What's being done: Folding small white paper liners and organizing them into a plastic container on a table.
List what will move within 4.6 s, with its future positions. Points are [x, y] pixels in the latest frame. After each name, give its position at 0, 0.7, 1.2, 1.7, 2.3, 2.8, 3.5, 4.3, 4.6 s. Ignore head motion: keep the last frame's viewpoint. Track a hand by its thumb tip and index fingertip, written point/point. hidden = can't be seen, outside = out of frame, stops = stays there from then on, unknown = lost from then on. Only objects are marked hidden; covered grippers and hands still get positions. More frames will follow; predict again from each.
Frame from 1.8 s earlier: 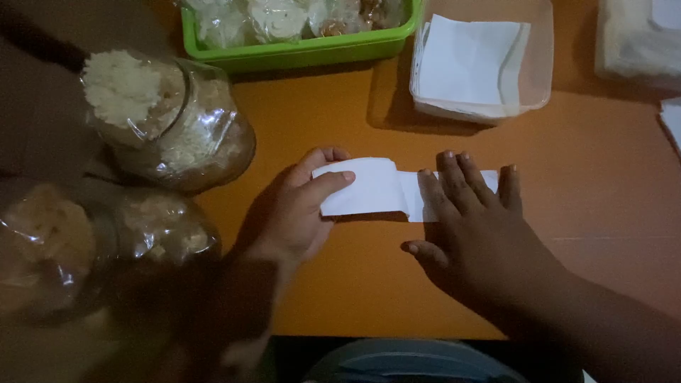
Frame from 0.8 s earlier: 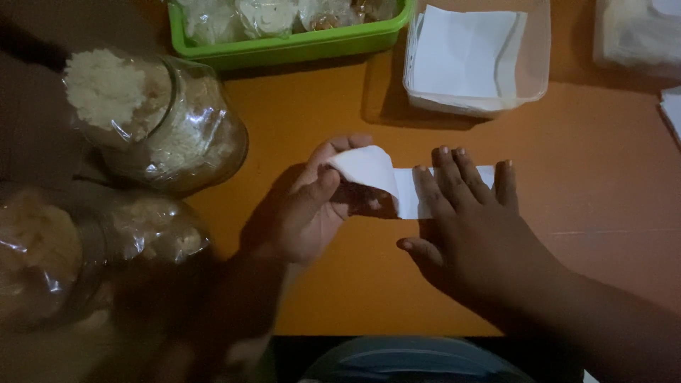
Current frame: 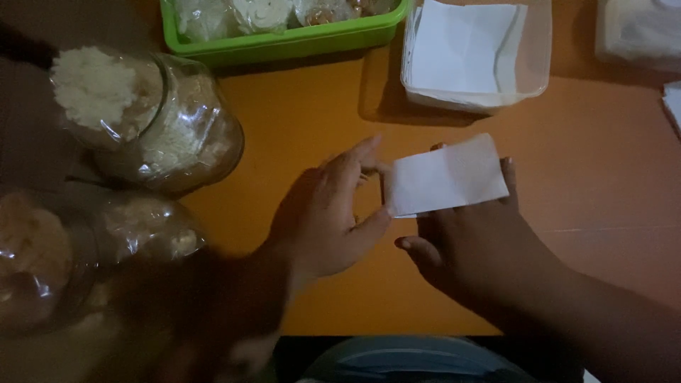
left hand: [387, 210]/[377, 136] [409, 230]/[387, 166] [414, 239]/[389, 168] [410, 241]/[387, 169] [426, 252]/[405, 180] [427, 253]/[405, 179] [423, 253]/[407, 178] [429, 261]/[410, 181] [426, 278]/[418, 196]
right hand: [404, 242]/[409, 189] [402, 236]/[411, 176] [415, 238]/[423, 190] [438, 244]/[481, 138] [400, 287]/[415, 183] [397, 277]/[413, 182] [415, 283]/[458, 178] [405, 310]/[422, 194] [407, 304]/[425, 193]

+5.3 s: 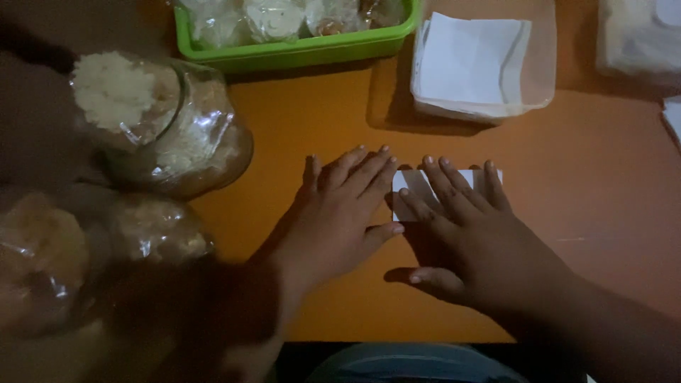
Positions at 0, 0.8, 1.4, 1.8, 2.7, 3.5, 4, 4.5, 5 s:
small folded white paper liner: [447, 196] [446, 194] [444, 191] [444, 194] [435, 196] [435, 205] [506, 117] outside [509, 42]
left hand: [401, 227]/[396, 163] [394, 227]/[397, 170] [397, 255]/[400, 191] [394, 234]/[398, 175] [394, 210]/[381, 188] [426, 223]/[403, 169] [515, 89]/[504, 89] outside [494, 13]/outside
right hand: [407, 280]/[397, 186] [396, 278]/[387, 200] [409, 283]/[387, 215] [411, 291]/[388, 224] [429, 219]/[427, 169] [435, 217]/[438, 216] [502, 74]/[508, 97] outside [545, 15]/outside

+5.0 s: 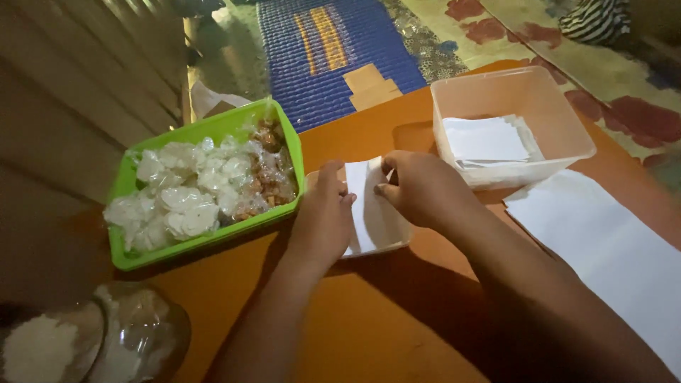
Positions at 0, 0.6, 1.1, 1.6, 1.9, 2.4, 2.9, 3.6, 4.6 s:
left hand: [349, 195]/[340, 167] [356, 200]/[354, 169] [352, 205]/[358, 185] [356, 193]/[361, 186] [357, 191]/[355, 174] [368, 342]/[372, 294] outside outside/[408, 369] [596, 271]/[567, 229]
right hand: [383, 190]/[384, 175] [384, 196]/[384, 168] [391, 205]/[376, 167] [391, 200]/[388, 187] [374, 202]/[373, 192] [385, 343]/[355, 317] outside [470, 364]/[475, 321] [665, 330]/outside

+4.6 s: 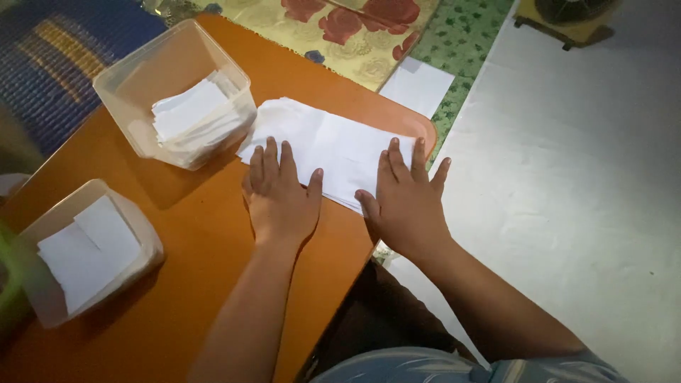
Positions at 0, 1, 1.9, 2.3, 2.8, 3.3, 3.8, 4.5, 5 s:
white paper liner sheet: [330, 152] [331, 153] [333, 167] [307, 212] [176, 339] [161, 367] [177, 367] [172, 365] [184, 364]
left hand: [316, 171]/[287, 150] [339, 180]/[301, 152] [288, 178]/[296, 168] [236, 252]/[241, 238] outside outside outside outside/[124, 378] outside/[116, 382]
right hand: [359, 189]/[386, 159] [368, 178]/[370, 182] [350, 243]/[382, 187] [335, 229]/[335, 212] [208, 308]/[187, 299] [168, 319]/[189, 310] [180, 322]/[181, 296] outside outside/[130, 345]

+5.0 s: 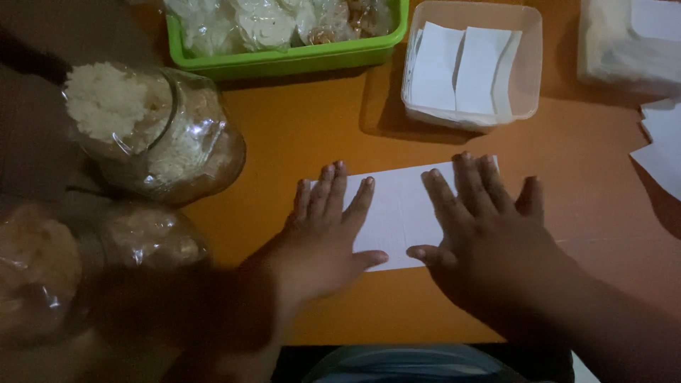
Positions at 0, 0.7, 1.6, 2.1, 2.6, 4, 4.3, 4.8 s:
white paper liner sheet: [404, 218] [417, 217] [408, 211] [406, 212] [407, 206] [406, 189] stops
left hand: [387, 256]/[368, 181] [316, 275]/[321, 177] [329, 268]/[347, 197] [331, 238]/[336, 235] [329, 220]/[322, 232] [326, 205]/[314, 209] [327, 205]/[315, 199] [322, 200]/[313, 197]
right hand: [414, 251]/[434, 173] [495, 227]/[495, 171] [469, 254]/[492, 258] [470, 234]/[482, 238] [489, 259]/[479, 220] [468, 210]/[514, 221] [473, 210]/[518, 214] [492, 195]/[492, 170]

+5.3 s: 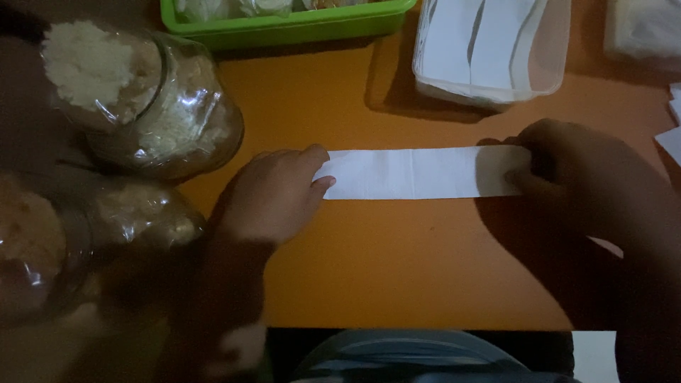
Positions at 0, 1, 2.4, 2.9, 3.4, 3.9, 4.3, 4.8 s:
white paper liner sheet: [414, 173] [416, 173] [397, 168] [403, 167] [403, 168] [408, 169] [405, 171] [401, 167]
left hand: [326, 183]/[315, 170] [428, 277]/[413, 189] [415, 267]/[395, 182] [412, 267]/[389, 179] [393, 269]/[399, 183] [416, 267]/[402, 179] [415, 262]/[390, 178] [382, 230]/[331, 162]
right hand: [495, 188]/[525, 200] [416, 300]/[422, 186] [419, 276]/[497, 172] [421, 261]/[519, 167] [398, 297]/[412, 180] [400, 279]/[410, 172] [396, 273]/[413, 171] [386, 260]/[445, 186]

